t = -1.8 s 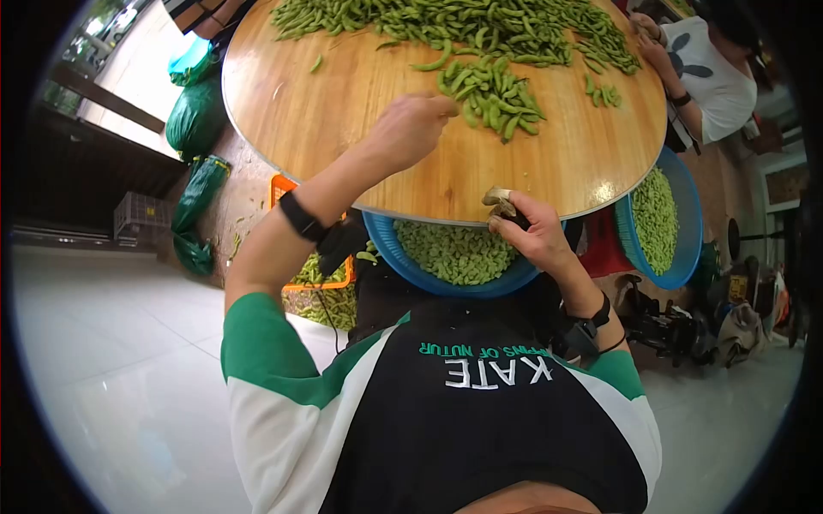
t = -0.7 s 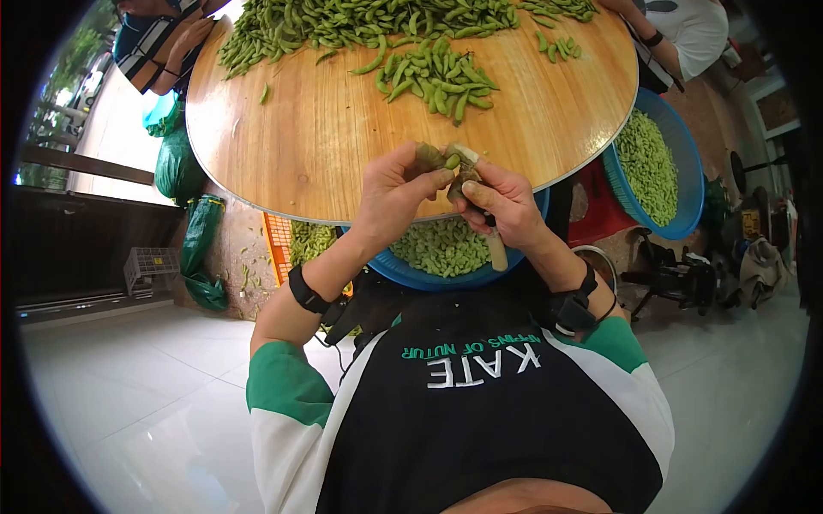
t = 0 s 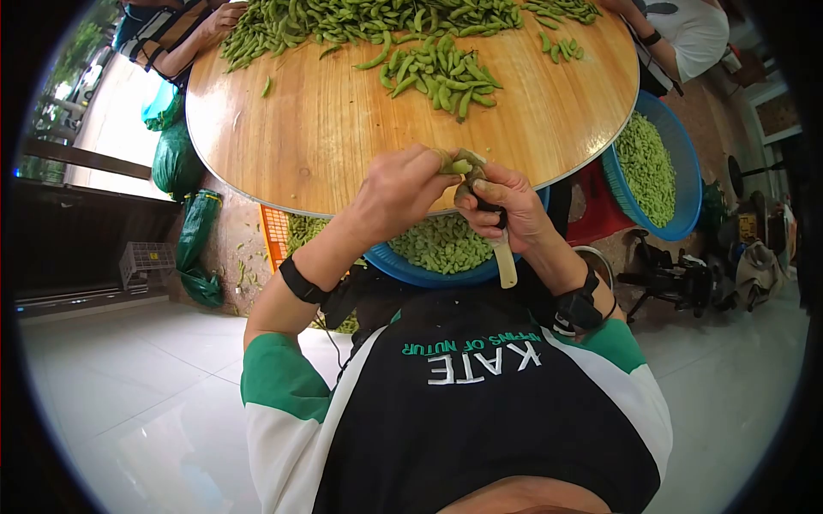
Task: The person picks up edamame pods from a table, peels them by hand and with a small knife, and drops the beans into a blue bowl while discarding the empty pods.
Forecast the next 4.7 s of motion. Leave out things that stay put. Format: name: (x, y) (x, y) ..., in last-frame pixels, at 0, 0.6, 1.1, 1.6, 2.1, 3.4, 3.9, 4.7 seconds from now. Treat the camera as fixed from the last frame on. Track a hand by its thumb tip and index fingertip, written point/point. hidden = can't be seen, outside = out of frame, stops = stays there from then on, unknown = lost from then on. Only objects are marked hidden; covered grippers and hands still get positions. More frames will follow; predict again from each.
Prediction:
small knife with black and cream body: (502, 242) (496, 219) (519, 246) (510, 222) (500, 217) (498, 239) (496, 232) (504, 221)
green edamame pod: (459, 167) (458, 195) (467, 195) hidden hidden hidden hidden hidden
green edamame pod: hidden hidden hidden hidden (444, 124) (464, 156) (465, 156) (468, 203)
left hand: (452, 180)/(443, 168) (447, 195)/(454, 191) (451, 201)/(461, 183) (371, 113)/(366, 109) (432, 133)/(435, 131) (450, 169)/(444, 161) (453, 173)/(437, 182) (458, 227)/(443, 222)
right hand: (482, 181)/(456, 162) (475, 216)/(458, 186) (493, 213)/(472, 180) (484, 176)/(470, 160) (482, 160)/(463, 140) (484, 168)/(460, 152) (476, 178)/(462, 161) (475, 208)/(465, 192)

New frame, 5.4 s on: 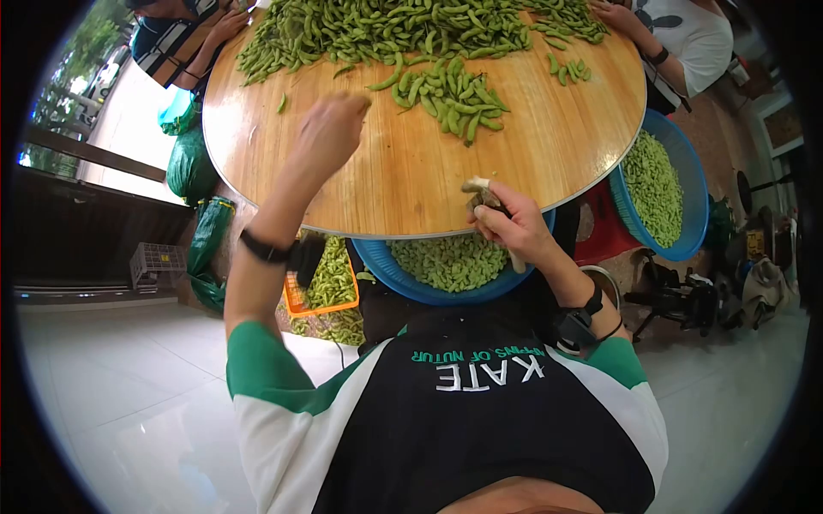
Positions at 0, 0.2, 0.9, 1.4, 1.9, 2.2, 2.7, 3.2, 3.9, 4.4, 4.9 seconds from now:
small knife with black and cream body: (511, 242) (511, 244) (503, 258) (507, 261) (504, 267) (507, 263) (507, 225) (502, 244) (501, 243) (513, 238) (504, 253)
green edamame pod: (387, 81) (390, 79) (469, 173) (472, 187) (475, 184) (476, 186) (474, 205) (472, 233) (458, 249) hidden hidden
left hand: (363, 111)/(359, 106) (374, 80)/(372, 76) (456, 185)/(456, 180) (454, 187)/(458, 180) (461, 199)/(455, 184) (461, 183)/(467, 193) (471, 221)/(461, 222) (459, 240)/(460, 233) (444, 265)/(444, 257) (407, 90)/(386, 93) (391, 120)/(396, 122)
right hand: (480, 213)/(466, 194) (490, 198)/(473, 178) (488, 199)/(464, 181) (494, 204)/(470, 186) (494, 201)/(472, 185) (498, 205)/(477, 188) (487, 209)/(485, 185) (487, 237)/(491, 224) (479, 245)/(475, 238) (485, 245)/(482, 233) (486, 201)/(471, 170)

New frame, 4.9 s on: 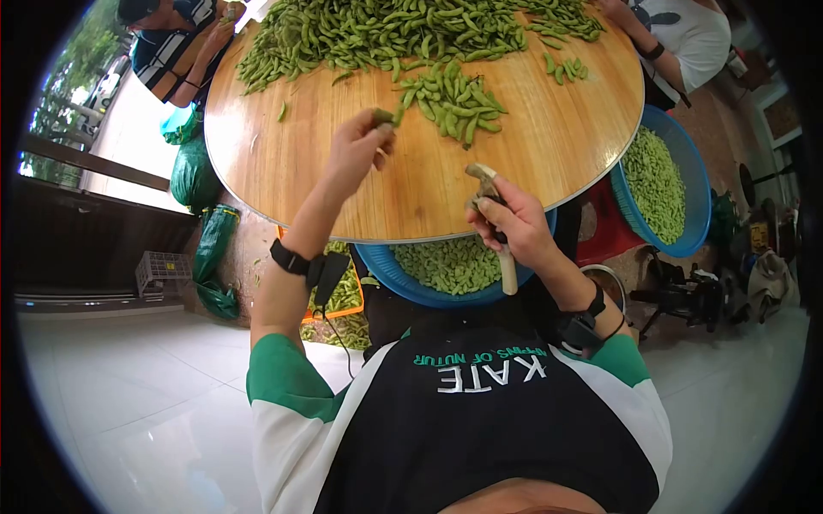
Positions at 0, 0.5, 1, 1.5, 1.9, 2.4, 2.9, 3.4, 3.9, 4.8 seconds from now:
small knife with black and cream body: (504, 254) (508, 261) (504, 262) (512, 267) (504, 274) (514, 258) (514, 233) (534, 257) (519, 265) (516, 255)
green edamame pod: (397, 116) (465, 175) (468, 180) (469, 185) (473, 184) (478, 206) (476, 228) (484, 239) (395, 227) hidden
left hand: (388, 125)/(394, 127) (448, 185)/(451, 188) (451, 187)/(456, 186) (459, 194)/(461, 182) (459, 202)/(455, 190) (467, 214)/(464, 226) (460, 228)/(456, 238) (469, 248)/(488, 247) (370, 241)/(388, 223) (411, 132)/(415, 131)
right hand: (484, 203)/(469, 173) (487, 199)/(463, 176) (484, 204)/(462, 180) (494, 200)/(472, 180) (489, 204)/(467, 183) (483, 212)/(477, 188) (491, 232)/(490, 214) (503, 240)/(498, 224) (488, 256)/(476, 245) (501, 203)/(484, 175)

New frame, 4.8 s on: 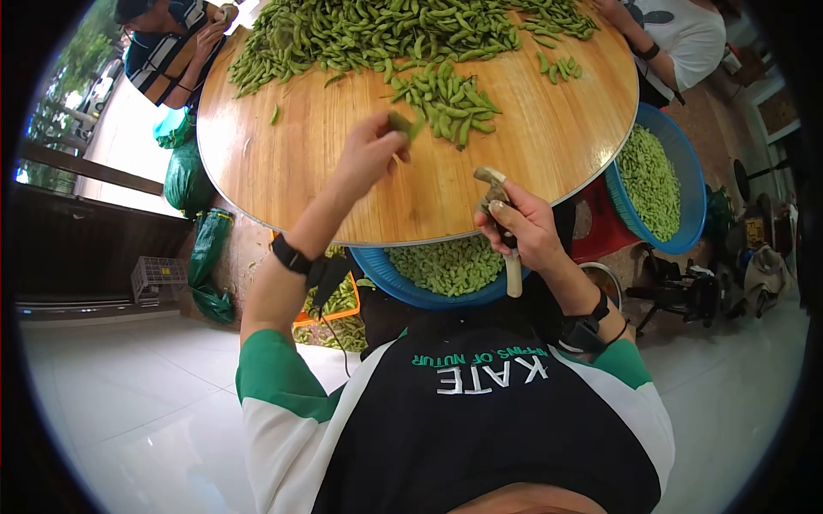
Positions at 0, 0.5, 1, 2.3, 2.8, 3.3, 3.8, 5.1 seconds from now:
small knife with black and cream body: (512, 257) (497, 269) (511, 245) (501, 265) (501, 264) (502, 273) (500, 257) (507, 261)
green edamame pod: (414, 130) (460, 187) hidden (276, 167) stops
green edamame pod: hidden hidden hidden (469, 179) (471, 186) (469, 190) (473, 190) (465, 240)
left hand: (404, 134)/(408, 133) (446, 196)/(446, 196) (284, 167)/(285, 159) (455, 188)/(455, 186) (452, 192)/(450, 188) (453, 202)/(449, 190) (457, 205)/(455, 202) (453, 258)/(447, 248)
right hand: (497, 205)/(479, 177) (478, 213)/(457, 188) (496, 189)/(478, 169) (485, 207)/(462, 175) (485, 206)/(460, 183) (485, 201)/(461, 182) (477, 207)/(468, 190) (483, 241)/(480, 235)

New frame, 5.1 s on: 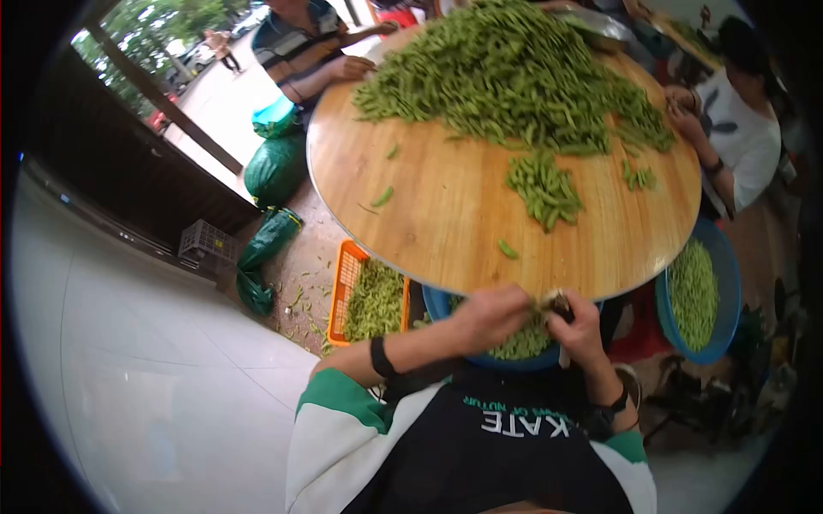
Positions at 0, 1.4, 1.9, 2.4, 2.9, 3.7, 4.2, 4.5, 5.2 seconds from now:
left hand: (525, 317)/(523, 308) (530, 288)/(534, 278) (529, 290)/(535, 286) (533, 280)/(528, 284) (534, 305)/(528, 283) (531, 278)/(535, 275) (530, 286)/(531, 289) stops
right hand: (549, 311)/(548, 306) (546, 301)/(532, 283) (552, 306)/(535, 289) (552, 295)/(538, 278) (542, 297)/(543, 279) (541, 299)/(537, 299) (547, 300)/(533, 279) (547, 301)/(529, 287) (540, 304)/(535, 280)

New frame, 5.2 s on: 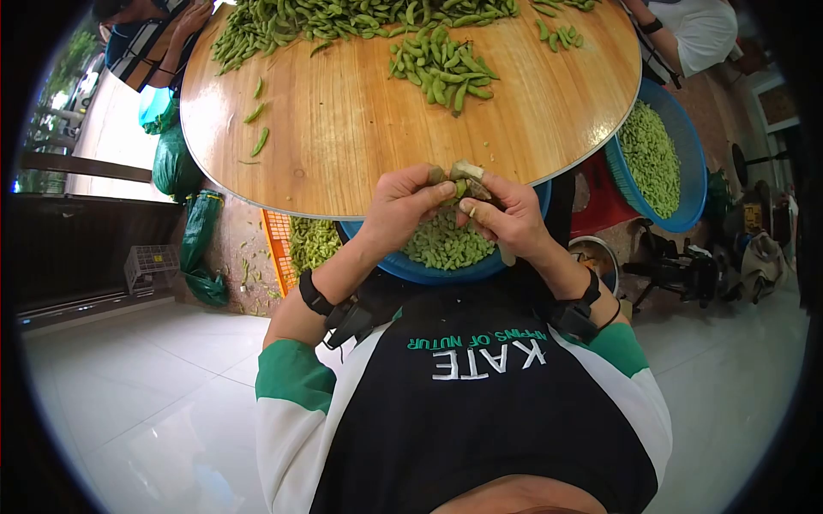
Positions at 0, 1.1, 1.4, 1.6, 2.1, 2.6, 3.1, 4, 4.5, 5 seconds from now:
small knife with black and cream body: (504, 238) (515, 224) (521, 237) (510, 225) (498, 236) (494, 230) (503, 222) (519, 223) (508, 232) (507, 234)
green edamame pod: hidden hidden hidden (467, 127) (457, 154) (458, 156) (472, 169) (307, 157) stops
green edamame pod: hidden hidden hidden hidden hidden hidden hidden (450, 94) (468, 147) (470, 162)
left hand: (448, 187)/(448, 194) (401, 111)/(413, 96) (422, 88)/(435, 79) (457, 134)/(457, 131) (450, 162)/(451, 160) (443, 157)/(447, 156) (460, 171)/(461, 178) (447, 101)/(450, 88) (455, 154)/(457, 151) (452, 159)/(458, 161)
right hand: (468, 206)/(453, 178) (475, 215)/(470, 205) (497, 187)/(478, 165) (496, 163)/(477, 142) (477, 177)/(452, 153) (472, 177)/(454, 156) (474, 188)/(468, 158) (506, 167)/(488, 138) (492, 176)/(466, 147) (487, 186)/(464, 156)

